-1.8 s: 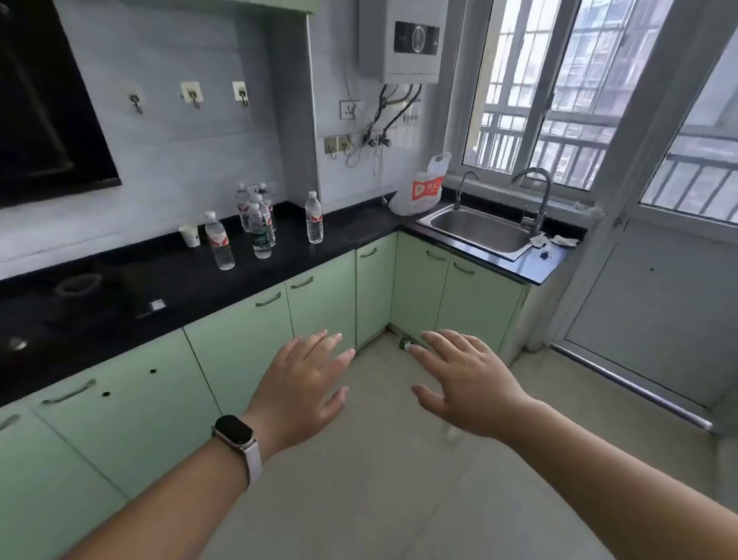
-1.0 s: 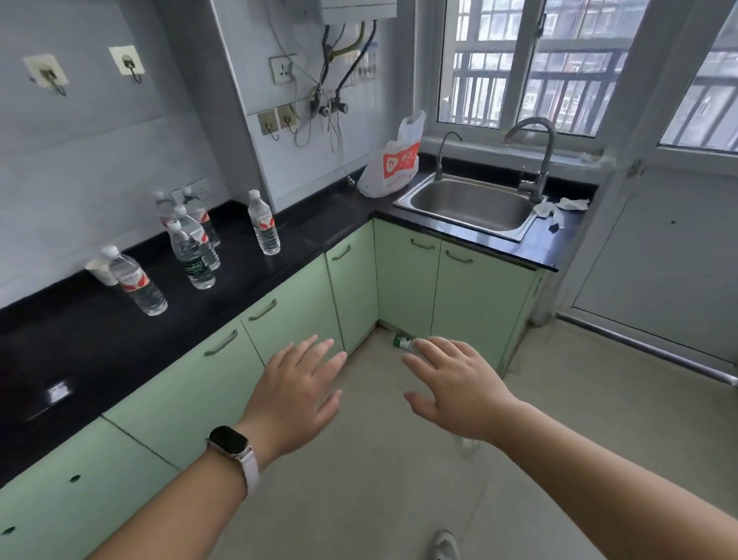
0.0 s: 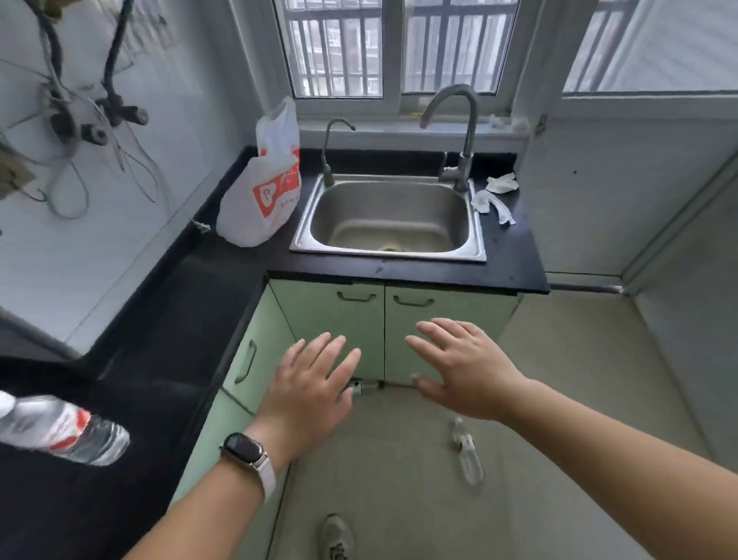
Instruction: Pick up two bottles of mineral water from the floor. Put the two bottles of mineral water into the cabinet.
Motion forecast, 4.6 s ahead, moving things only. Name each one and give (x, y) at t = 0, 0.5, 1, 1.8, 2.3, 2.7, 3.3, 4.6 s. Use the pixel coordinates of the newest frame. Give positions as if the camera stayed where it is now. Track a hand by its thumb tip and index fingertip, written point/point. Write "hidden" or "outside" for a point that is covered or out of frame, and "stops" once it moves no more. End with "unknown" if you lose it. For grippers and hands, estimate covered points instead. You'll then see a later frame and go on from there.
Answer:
green-capped water bottle with green and white label: (359, 387) (359, 387) (359, 387) (362, 387) (361, 392) (362, 395) (384, 416) (332, 280)
white-capped water bottle with red and white label: (468, 453) hidden hidden (473, 456) (478, 458) (475, 456) (441, 448) (414, 289)
left hand: (344, 391)/(347, 356) (346, 364)/(350, 351) (380, 407)/(380, 393) (365, 398)/(363, 386) (363, 402)/(358, 385) (368, 402)/(364, 389) (391, 427)/(385, 414) (348, 288)/(335, 265)
right hand: (416, 379)/(417, 344) (399, 368)/(410, 351) (427, 422)/(435, 409) (452, 441)/(461, 426) (455, 442)/(473, 434) (453, 442)/(465, 440) (425, 442)/(436, 430) (381, 288)/(392, 257)

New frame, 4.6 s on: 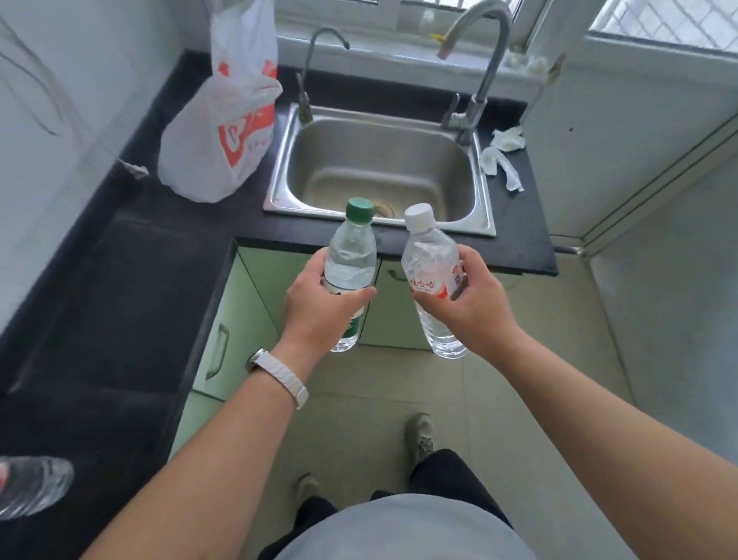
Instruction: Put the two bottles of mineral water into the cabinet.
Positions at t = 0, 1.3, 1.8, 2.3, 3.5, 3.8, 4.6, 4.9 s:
green-capped water bottle with green and white label: (348, 277) outside hidden hidden hidden hidden hidden hidden
white-capped water bottle with red and white label: (436, 281) outside hidden hidden hidden hidden hidden hidden
left hand: (371, 290)/(354, 259) outside unknown
right hand: (417, 294)/(438, 258) outside unknown

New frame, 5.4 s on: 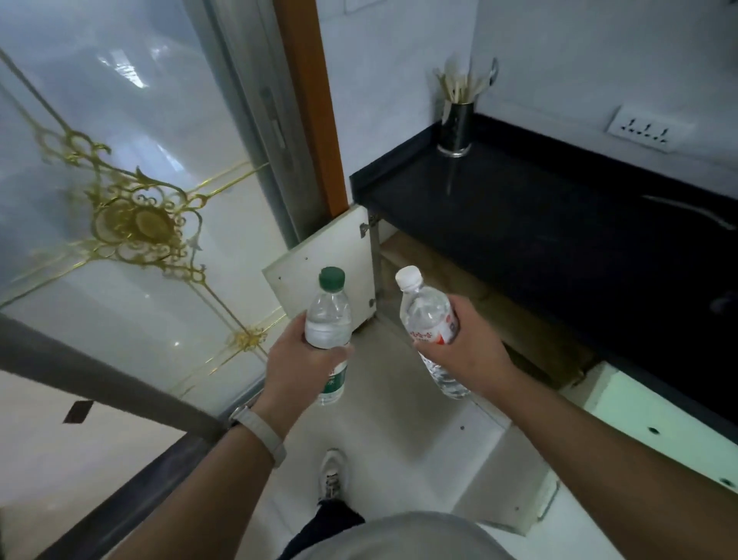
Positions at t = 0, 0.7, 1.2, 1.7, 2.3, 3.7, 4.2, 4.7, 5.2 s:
green-capped water bottle with green and white label: (329, 336) (316, 248) (355, 253) (383, 282) (401, 271) (432, 239) (430, 246) (430, 246) hidden
white-capped water bottle with red and white label: (432, 330) (381, 249) (405, 266) (418, 286) (427, 286) (448, 247) (448, 258) (448, 258) hidden
left hand: (350, 348)/(333, 322) (335, 268)/(328, 252) (365, 272)/(360, 259) (393, 293)/(387, 282) (410, 277)/(407, 264) (442, 243)/(438, 228) (425, 258)/(426, 245) (408, 287)/(410, 276) (377, 260)/(383, 252)
right hand: (416, 345)/(432, 310) (388, 278)/(416, 262) (400, 290)/(421, 279) (418, 298)/(434, 285) (433, 287)/(450, 276) (458, 242)/(473, 235) (455, 261)/(465, 250) (429, 293)/(439, 286) (410, 273)/(421, 264)

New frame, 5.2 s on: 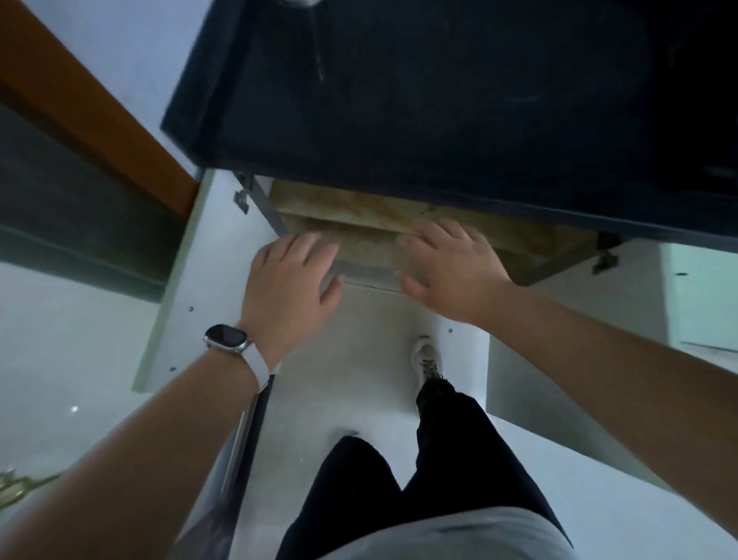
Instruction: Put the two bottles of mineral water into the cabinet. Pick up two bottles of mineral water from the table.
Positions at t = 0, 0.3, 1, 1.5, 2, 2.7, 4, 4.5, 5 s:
left hand: (333, 276)/(327, 250) (329, 281)/(323, 234) outside outside unknown
right hand: (402, 272)/(401, 239) (414, 277)/(420, 217) outside unknown

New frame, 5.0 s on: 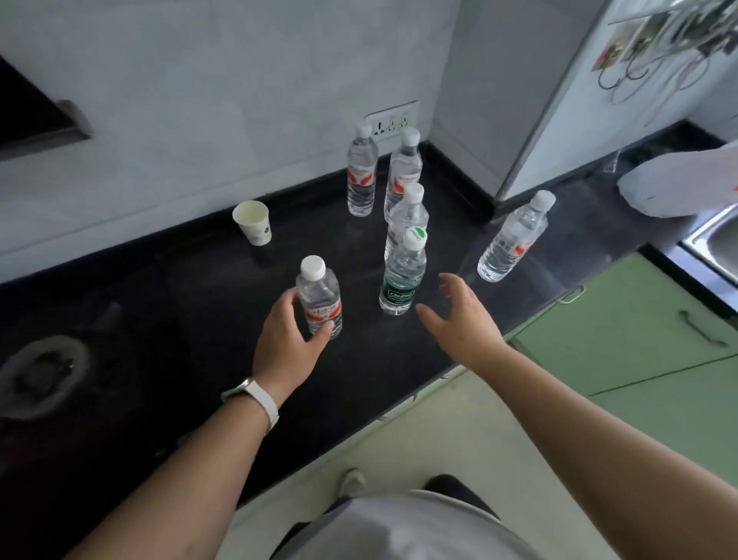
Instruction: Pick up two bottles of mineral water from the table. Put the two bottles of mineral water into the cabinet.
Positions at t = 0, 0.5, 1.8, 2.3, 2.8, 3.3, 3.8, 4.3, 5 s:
white-capped water bottle with red and white label: (321, 300) (318, 300) (266, 511) outside hidden hidden hidden hidden hidden
water bottle with dark green label and white-green cap: (402, 274) (404, 270) (318, 388) outside hidden hidden hidden hidden hidden
left hand: (330, 324)/(303, 292) (347, 303)/(308, 279) (308, 491)/(231, 522) outside unknown
right hand: (417, 305)/(440, 274) (396, 285)/(409, 252) (344, 425)/(311, 378) outside unknown

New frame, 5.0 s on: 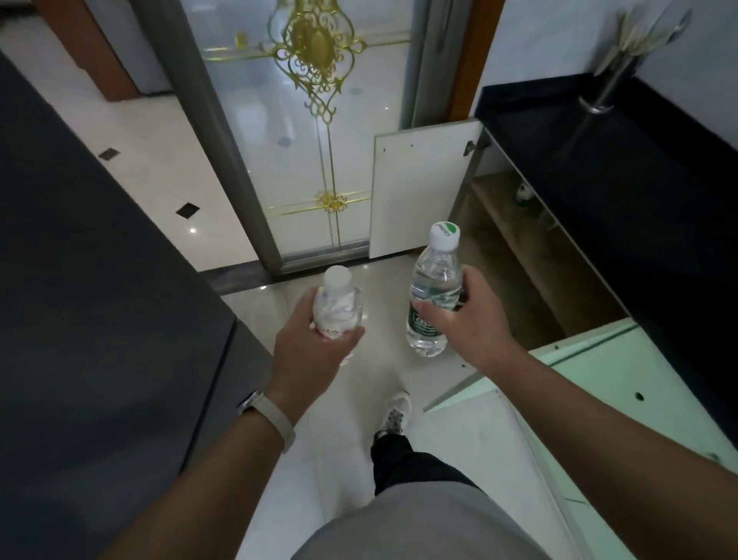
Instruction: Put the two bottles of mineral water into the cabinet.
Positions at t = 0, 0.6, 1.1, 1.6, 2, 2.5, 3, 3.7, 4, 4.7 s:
white-capped water bottle with red and white label: (338, 314) (415, 173) (439, 143) (443, 127) (457, 143) (472, 200) (484, 221) (532, 205) (552, 208) (563, 214)
water bottle with dark green label and white-green cap: (435, 291) (493, 159) (514, 153) (497, 151) (498, 178) (505, 225) (515, 239) (559, 233) (579, 234) (595, 238)
left hand: (361, 328)/(339, 290) (429, 190)/(414, 154) (448, 152)/(446, 127) (446, 137)/(454, 122) (458, 153)/(468, 138) (474, 209)/(480, 196) (485, 229)/(492, 215) (538, 210)/(544, 196) (558, 216)/(563, 201) (570, 219)/(573, 204)
right hand: (413, 306)/(436, 276) (474, 166)/(497, 147) (494, 156)/(527, 148) (478, 151)/(514, 148) (482, 174)/(512, 180) (491, 224)/(511, 226) (507, 238)/(520, 239) (552, 227)/(574, 228) (570, 230)/(589, 232) (586, 231)/(610, 236)

